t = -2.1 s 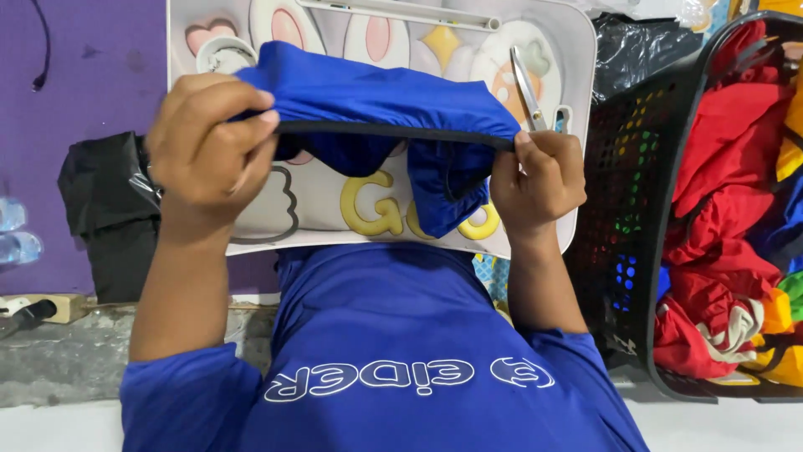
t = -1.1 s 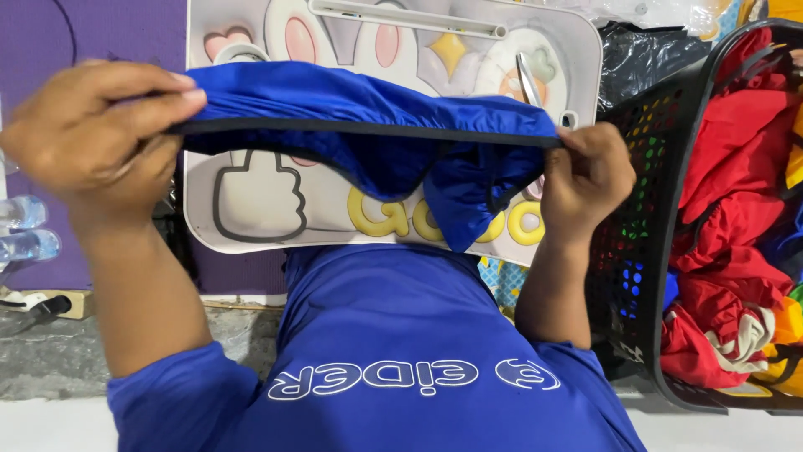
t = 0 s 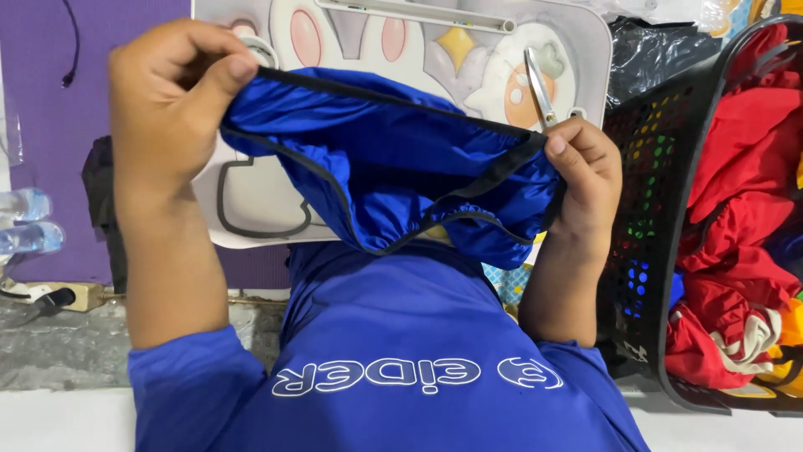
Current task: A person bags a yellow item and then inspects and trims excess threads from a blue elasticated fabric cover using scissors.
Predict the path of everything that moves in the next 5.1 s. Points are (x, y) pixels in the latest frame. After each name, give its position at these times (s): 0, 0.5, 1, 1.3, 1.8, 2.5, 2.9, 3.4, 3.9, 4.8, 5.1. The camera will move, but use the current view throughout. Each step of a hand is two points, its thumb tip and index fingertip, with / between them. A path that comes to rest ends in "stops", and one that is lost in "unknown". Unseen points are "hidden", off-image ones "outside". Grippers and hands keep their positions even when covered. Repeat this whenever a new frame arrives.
blue elasticated fabric cover: (389, 157) (432, 161) (440, 180) (432, 155) (354, 142) (360, 131) (447, 184) (437, 181) (420, 174) (409, 173) (410, 172)
pink-handled scissors: (548, 117) (548, 117) (548, 117) (548, 117) (548, 117) (548, 117) (548, 117) (554, 117) (526, 130) (509, 154) (511, 157)
left hand: (252, 62)/(243, 57) (421, 143)/(430, 99) (451, 136)/(446, 141) (468, 156)/(467, 138) (472, 130)/(475, 119) (487, 142)/(483, 129) (475, 152)/(478, 132) (477, 126)/(473, 110) (461, 114)/(454, 99) (449, 120)/(440, 100) (448, 125)/(440, 101)
right hand: (554, 143)/(552, 149) (490, 163)/(494, 150) (491, 155)/(504, 161) (481, 157)/(504, 163) (480, 145)/(491, 142) (499, 119)/(496, 116) (547, 125)/(559, 118) (547, 176)/(570, 164) (519, 208)/(526, 167) (501, 207)/(521, 184) (506, 206)/(524, 187)

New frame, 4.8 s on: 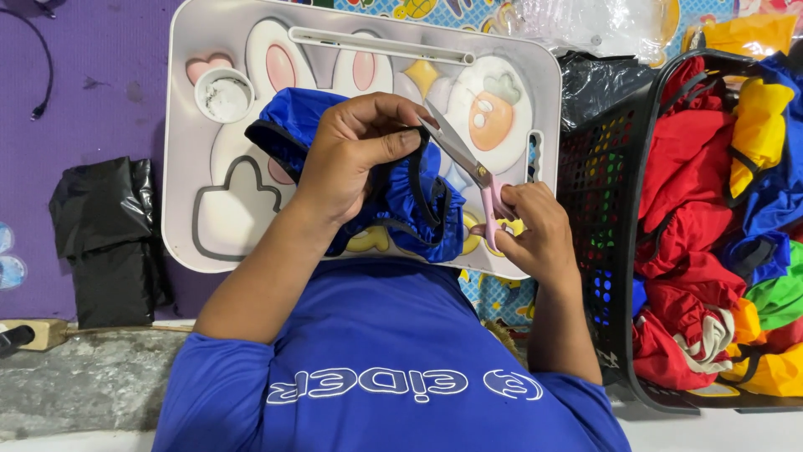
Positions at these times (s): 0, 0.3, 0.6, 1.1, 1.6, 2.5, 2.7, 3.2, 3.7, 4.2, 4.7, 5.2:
blue elasticated fabric cover: (391, 186) (392, 186) (389, 186) (391, 182) (390, 181) (377, 179) (377, 181) (377, 184) (372, 186) (378, 182) (407, 123) (402, 115)
pink-handled scissors: (479, 172) (481, 175) (484, 173) (470, 186) (469, 183) (485, 176) (491, 173) (490, 176) (493, 179) (542, 144) (538, 163) (536, 170)
left hand: (425, 139)/(417, 122) (424, 143)/(417, 123) (422, 139)/(415, 121) (424, 130)/(419, 127) (419, 132)/(415, 134) (398, 118)/(392, 111) (398, 121)/(392, 112) (407, 132)/(402, 121) (407, 138)/(403, 123) (406, 131)/(417, 106) (429, 67)/(446, 61) (410, 69)/(433, 61)
right hand: (476, 220)/(492, 199) (480, 220)/(494, 201) (480, 226)/(495, 207) (461, 247)/(478, 219) (464, 236)/(481, 214) (475, 229)/(498, 203) (493, 218)/(507, 202) (515, 214)/(517, 202) (530, 221)/(522, 204) (537, 204)/(550, 183) (547, 206)/(552, 195) (544, 221)/(551, 204)

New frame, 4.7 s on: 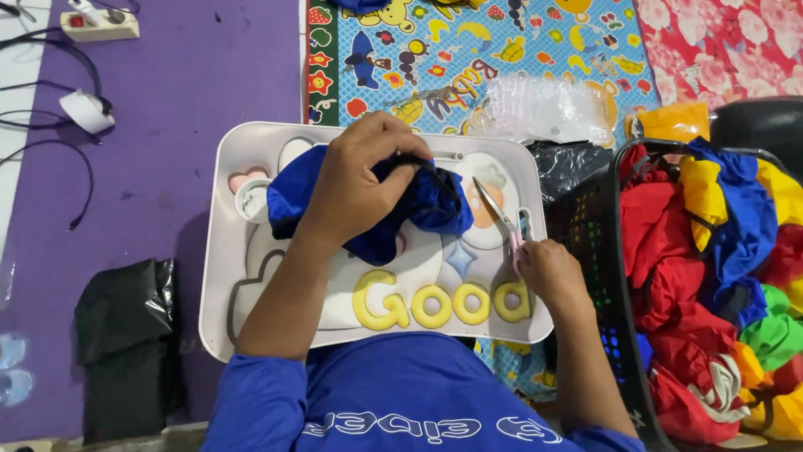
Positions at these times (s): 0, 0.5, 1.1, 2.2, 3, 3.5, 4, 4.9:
blue elasticated fabric cover: (404, 203) (400, 198) (396, 197) (414, 179) (404, 195) (394, 219) (389, 219) (342, 215)
left hand: (417, 164)/(429, 160) (403, 165)/(420, 160) (397, 165)/(405, 164) (369, 143)/(365, 169) (389, 159)/(391, 155) (361, 188)/(364, 195) (384, 204)/(386, 195) (400, 208)/(405, 205)
right hand: (525, 265)/(527, 255) (525, 278)/(528, 262) (420, 163)/(419, 153) (476, 150)/(481, 161) (466, 174)/(466, 174) (461, 198)/(461, 202) (440, 206)/(438, 207) (411, 216)/(415, 217)

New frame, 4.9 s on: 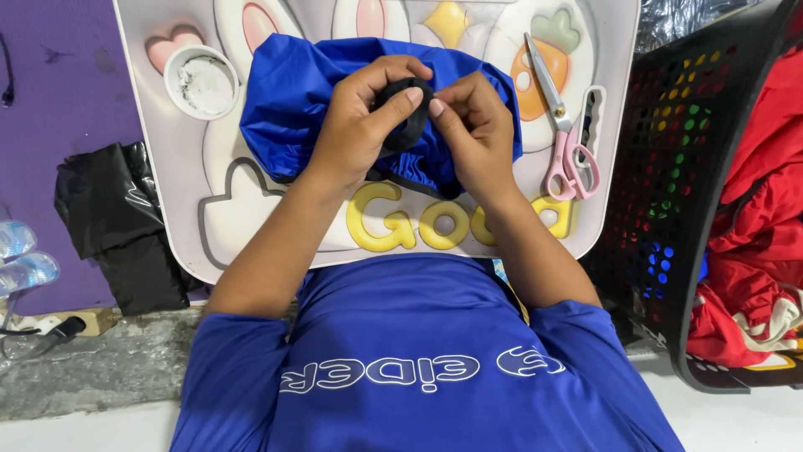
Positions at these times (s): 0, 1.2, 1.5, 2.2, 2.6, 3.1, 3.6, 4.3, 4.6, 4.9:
blue elasticated fabric cover: (329, 107) (419, 127) (408, 128) (399, 139) (396, 144) (395, 152) (395, 155) (396, 158) (408, 152) (413, 152)
pink-handled scissors: (561, 116) (561, 116) (561, 116) (593, 116) (480, 149) (472, 171) (467, 170) (471, 174) (483, 175) (496, 177)
left hand: (415, 98)/(425, 92) (418, 113)/(425, 108) (407, 101)/(419, 98) (401, 103)/(410, 103) (405, 111)/(411, 107) (408, 122)/(412, 122) (410, 130)/(418, 123) (410, 134)/(419, 127) (415, 134)/(427, 124) (416, 135)/(428, 129)
right hand: (435, 106)/(440, 108) (563, 82)/(552, 86) (582, 171)/(611, 167) (559, 190)/(570, 166) (496, 220)/(502, 191) (476, 242)/(498, 205) (480, 236)/(497, 202) (490, 234)/(506, 199) (506, 229)/(511, 204) (512, 234)/(516, 208)

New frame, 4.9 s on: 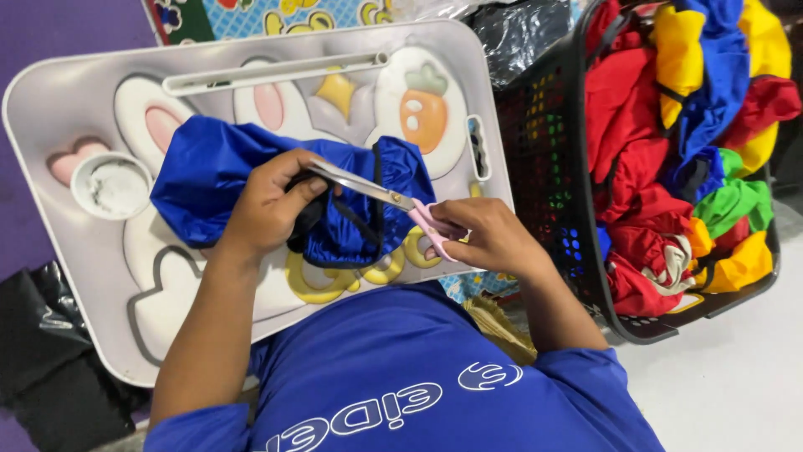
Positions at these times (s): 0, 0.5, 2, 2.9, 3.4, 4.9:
blue elasticated fabric cover: (329, 198) (316, 195) (315, 209) (316, 207) (306, 196) (234, 171)
pink-handled scissors: (398, 198) (409, 184) (391, 199) (444, 148) (460, 149) (447, 145)
left hand: (327, 183)/(336, 176) (320, 170)/(327, 167) (327, 180)/(332, 174) (322, 176)/(328, 172) (314, 162)/(303, 151) (351, 154)/(356, 150)
right hand: (436, 244)/(431, 222) (428, 247)/(433, 215) (442, 238)/(435, 220) (470, 204)/(469, 182) (486, 186)/(489, 174) (383, 149)/(384, 157)

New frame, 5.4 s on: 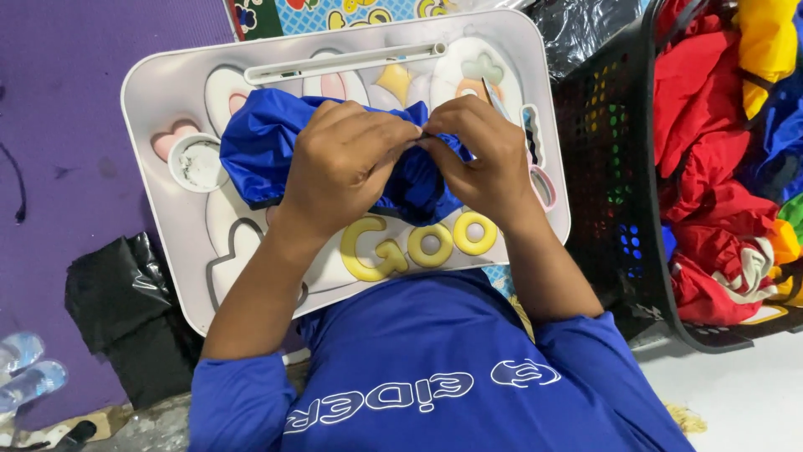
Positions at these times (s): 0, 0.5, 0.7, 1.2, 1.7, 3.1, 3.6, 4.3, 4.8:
blue elasticated fabric cover: (282, 144) (385, 178) (388, 190) (376, 178) (385, 172) (388, 176) (390, 149) (384, 152) (389, 178)
left hand: (402, 141)/(412, 128) (396, 148)/(411, 145) (406, 154)/(420, 157) (377, 156)/(379, 155) (355, 119)/(346, 141) (366, 143)/(386, 132) (311, 89)/(300, 103) (298, 72)/(279, 65) (364, 120)/(368, 101)
right hand: (431, 145)/(431, 131) (446, 144)/(443, 145) (447, 144)/(442, 148) (436, 163)/(437, 160) (474, 148)/(476, 166) (429, 151)/(448, 115) (496, 119)/(499, 121) (496, 128)/(494, 123) (432, 156)/(450, 109)

